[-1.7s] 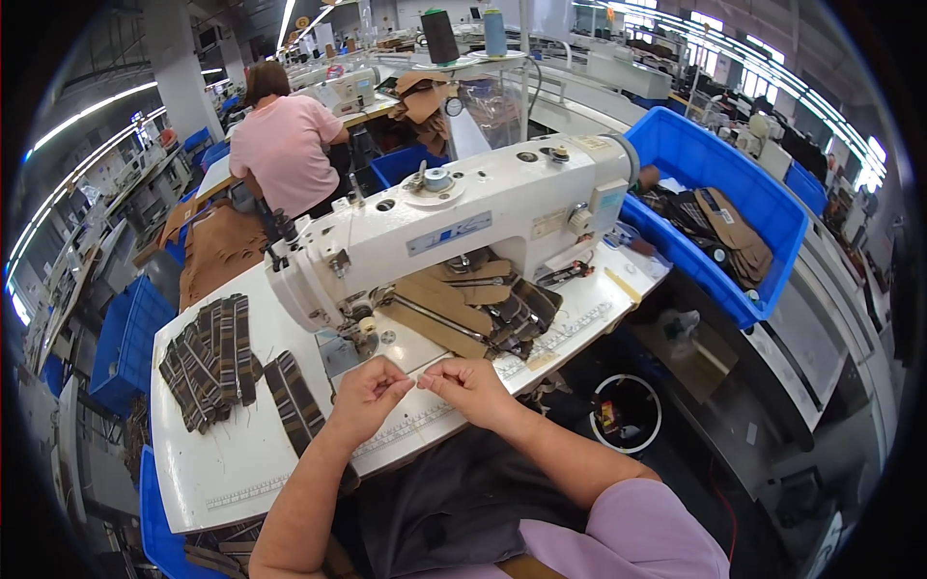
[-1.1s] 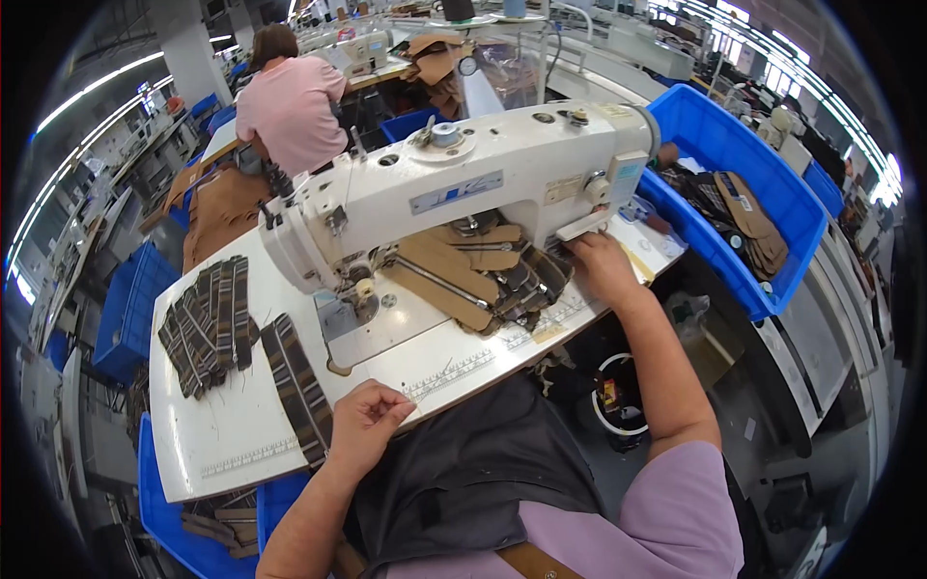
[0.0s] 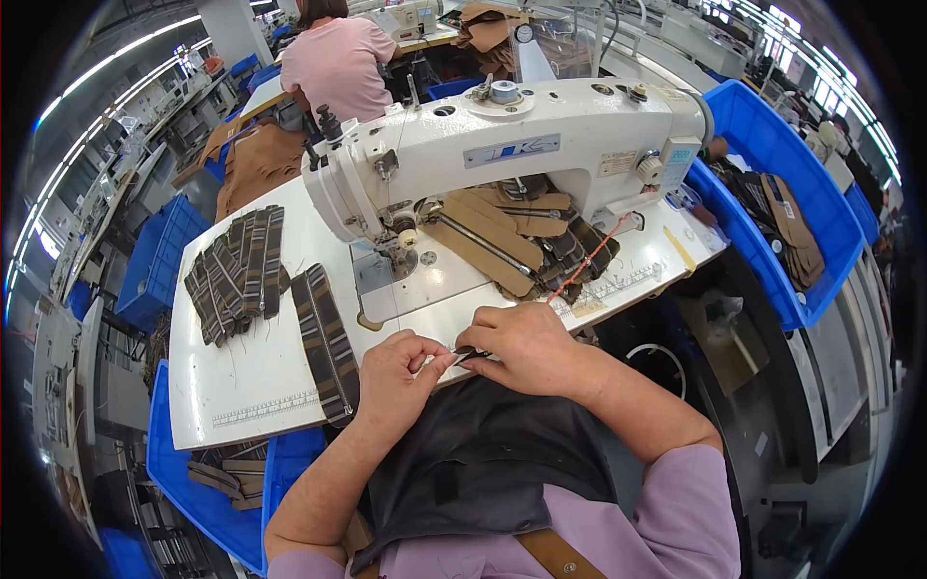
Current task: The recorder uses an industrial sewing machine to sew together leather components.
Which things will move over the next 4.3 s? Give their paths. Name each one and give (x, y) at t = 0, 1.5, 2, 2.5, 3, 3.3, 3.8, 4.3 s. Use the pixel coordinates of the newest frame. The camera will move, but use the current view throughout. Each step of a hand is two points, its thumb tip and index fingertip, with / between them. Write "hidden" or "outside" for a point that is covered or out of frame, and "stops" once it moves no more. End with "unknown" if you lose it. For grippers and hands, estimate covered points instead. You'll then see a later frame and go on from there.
black thread snips with red cord: (471, 353) (639, 241) (646, 238) stops
dark sewing thread: (446, 356) (403, 309) (412, 278) (386, 263) stops
left hand: (450, 361)/(440, 355) (426, 456)/(432, 450) (416, 290)/(414, 286) (377, 268)/(378, 266) stops
right hand: (472, 367)/(470, 347) (634, 248)/(641, 226) (642, 242)/(643, 237) stops

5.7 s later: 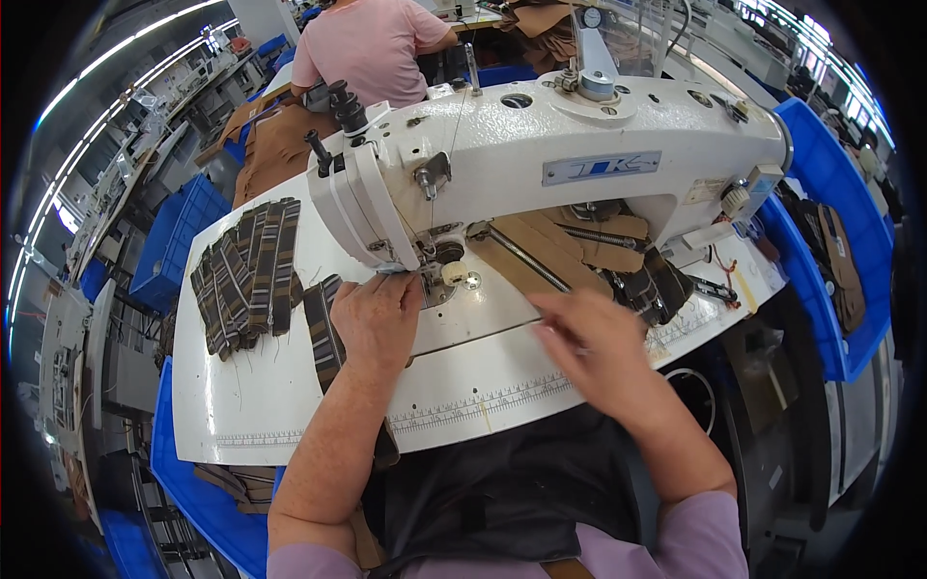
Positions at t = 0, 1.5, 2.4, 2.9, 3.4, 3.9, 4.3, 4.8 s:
dark sewing thread: (422, 279) (442, 302) (411, 347) (438, 341) (445, 373) (532, 366) (501, 362) (406, 349)
left hand: (413, 280)/(410, 283) (427, 314)/(431, 305) (367, 416)/(365, 399) (425, 407)/(432, 396) (448, 508)/(457, 503) (484, 365)/(490, 363) (466, 363)/(468, 354) (408, 350)/(405, 329)
right hand: (540, 333)/(535, 301) (470, 296)/(472, 291) (441, 270)/(452, 280) (443, 275)/(449, 274) (451, 324)/(439, 337) (582, 378)/(569, 373) (737, 255)/(736, 252) (739, 232)/(740, 235)

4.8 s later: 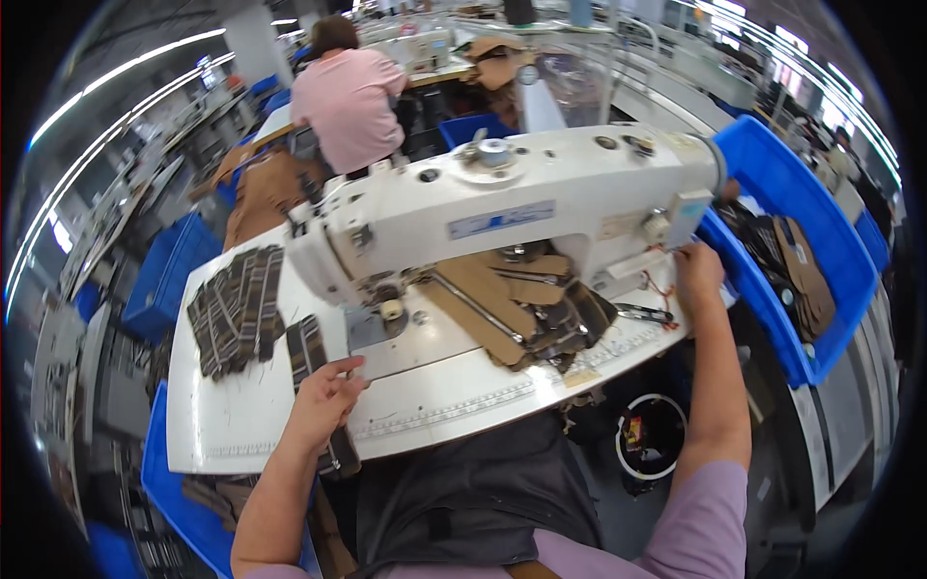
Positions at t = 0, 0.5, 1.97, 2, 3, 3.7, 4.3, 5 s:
small blue needle threader: hidden (634, 277) (420, 307) (420, 308) (413, 307) (415, 304) (412, 308) (409, 311)
dark sewing thread: (362, 381) (349, 409) (376, 325) stops
left hand: (362, 381)/(362, 365) (375, 443)/(371, 430) (380, 333)/(385, 329) (380, 331)/(385, 331) (381, 327)/(377, 319) stops
right hand: (679, 254)/(682, 257) (630, 283)/(631, 281) (415, 317)/(421, 305) (414, 317)/(420, 304) (413, 315)/(415, 309) (417, 315)/(415, 305) (414, 317)/(412, 304) (415, 317)/(416, 313)

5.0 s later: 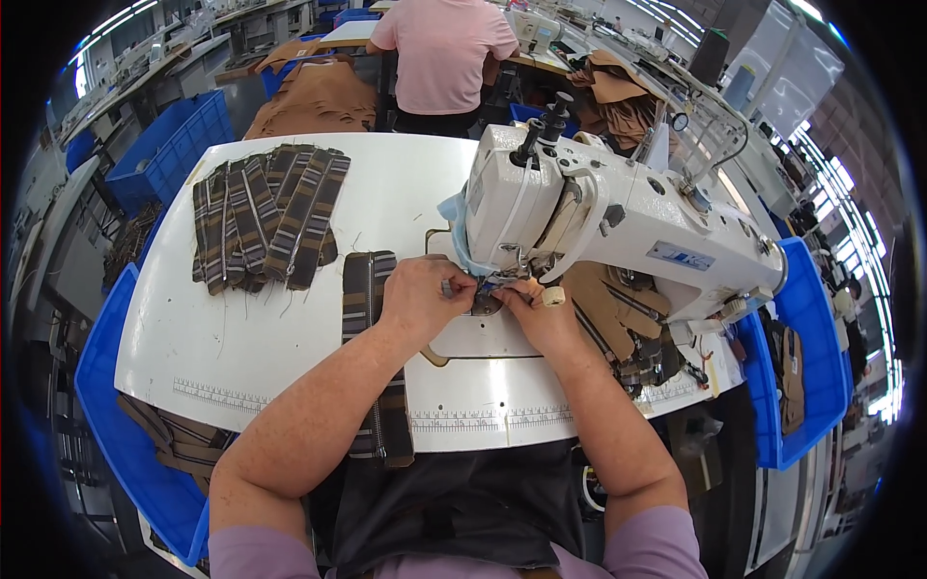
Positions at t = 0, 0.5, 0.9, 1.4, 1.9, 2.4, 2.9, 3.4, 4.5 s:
striped fabric strip with zipper: (365, 326) (365, 326) (365, 326) (365, 326) (365, 326) (365, 326) (365, 326) (365, 326) (375, 366)
small blue needle threader: (494, 287) (512, 287) (585, 283) (708, 365) (717, 323) hidden hidden hidden hidden
dark sewing thread: (477, 285) (479, 285) hidden hidden hidden (553, 386) (553, 386) hidden hidden
left hand: (467, 293)/(465, 281) (465, 292)/(461, 283) (441, 279)/(444, 269) (460, 335)/(477, 291) (480, 377)/(492, 355) outside outside outside (412, 332)/(395, 269)
right hand: (500, 296)/(499, 291) (517, 294)/(518, 290) (584, 292)/(587, 282) (704, 367)/(706, 358) (715, 330)/(718, 325) (719, 328)/(721, 329) (717, 345)/(717, 342) (473, 388)/(471, 351) (492, 326)/(485, 296)

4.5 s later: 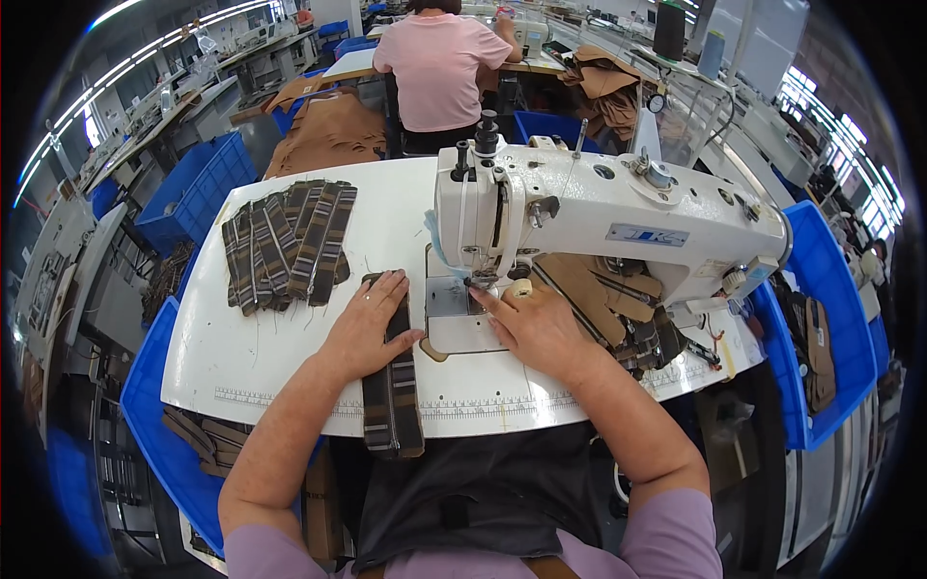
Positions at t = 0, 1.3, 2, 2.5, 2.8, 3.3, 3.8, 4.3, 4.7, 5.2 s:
striped fabric strip with zipper: (390, 368) (458, 385) (456, 366) (458, 331) (452, 293) (439, 259) (424, 242) (374, 332) (436, 407) (459, 386)
left hand: (419, 335)/(402, 282) (472, 342)/(466, 308) (469, 353)/(465, 306) (471, 349)/(467, 308) (470, 347)/(466, 311) (467, 336)/(465, 307) (461, 320)/(453, 283) (342, 392)/(341, 364) (426, 403)/(433, 377) (461, 374)/(463, 324)
right hand: (491, 324)/(481, 297) (486, 337)/(482, 306) (485, 347)/(482, 311) (488, 347)/(483, 309) (487, 347)/(482, 309) (485, 343)/(481, 310) (486, 340)/(483, 312) (488, 329)/(488, 316) (482, 343)/(476, 323) (481, 344)/(484, 318)

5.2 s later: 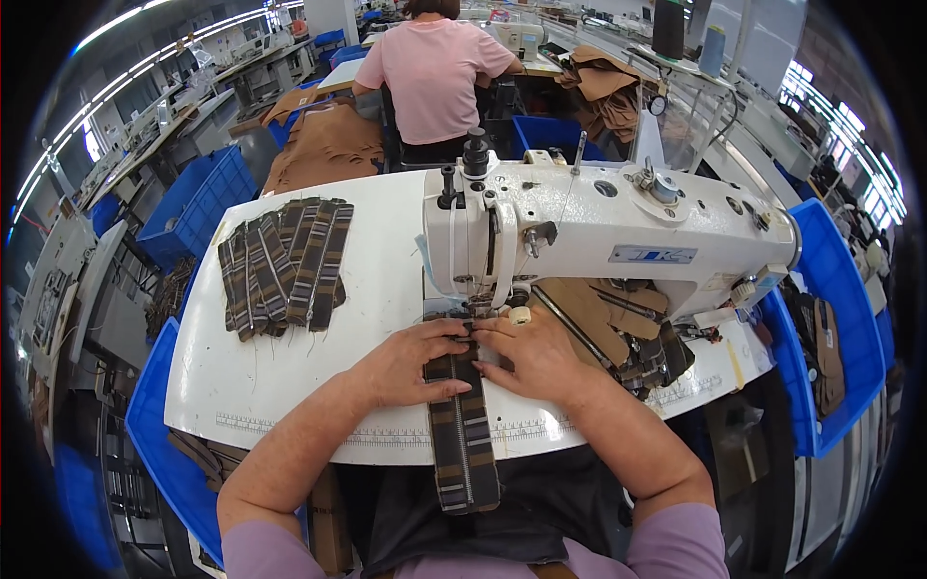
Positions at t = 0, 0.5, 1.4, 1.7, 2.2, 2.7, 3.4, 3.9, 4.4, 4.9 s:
striped fabric strip with zipper: (459, 410) (456, 407) (453, 354) (448, 312) (433, 274) (427, 253) (411, 258) (402, 260) (421, 280) (427, 277)
left hand: (462, 397)/(462, 345) (465, 389)/(465, 335) (463, 388)/(463, 336) (462, 382)/(464, 334) (460, 354)/(459, 321) (459, 330)/(450, 301) (396, 323)/(406, 303) (427, 318)/(427, 318) (455, 346)/(457, 325) (457, 342)/(464, 332)
right hand: (482, 367)/(484, 339) (477, 367)/(480, 333) (477, 370)/(481, 332) (478, 367)/(480, 331) (480, 364)/(481, 331) (485, 358)/(486, 336) (522, 327)/(525, 323) (544, 327)/(550, 323) (613, 364)/(618, 361) (479, 362)/(478, 338)

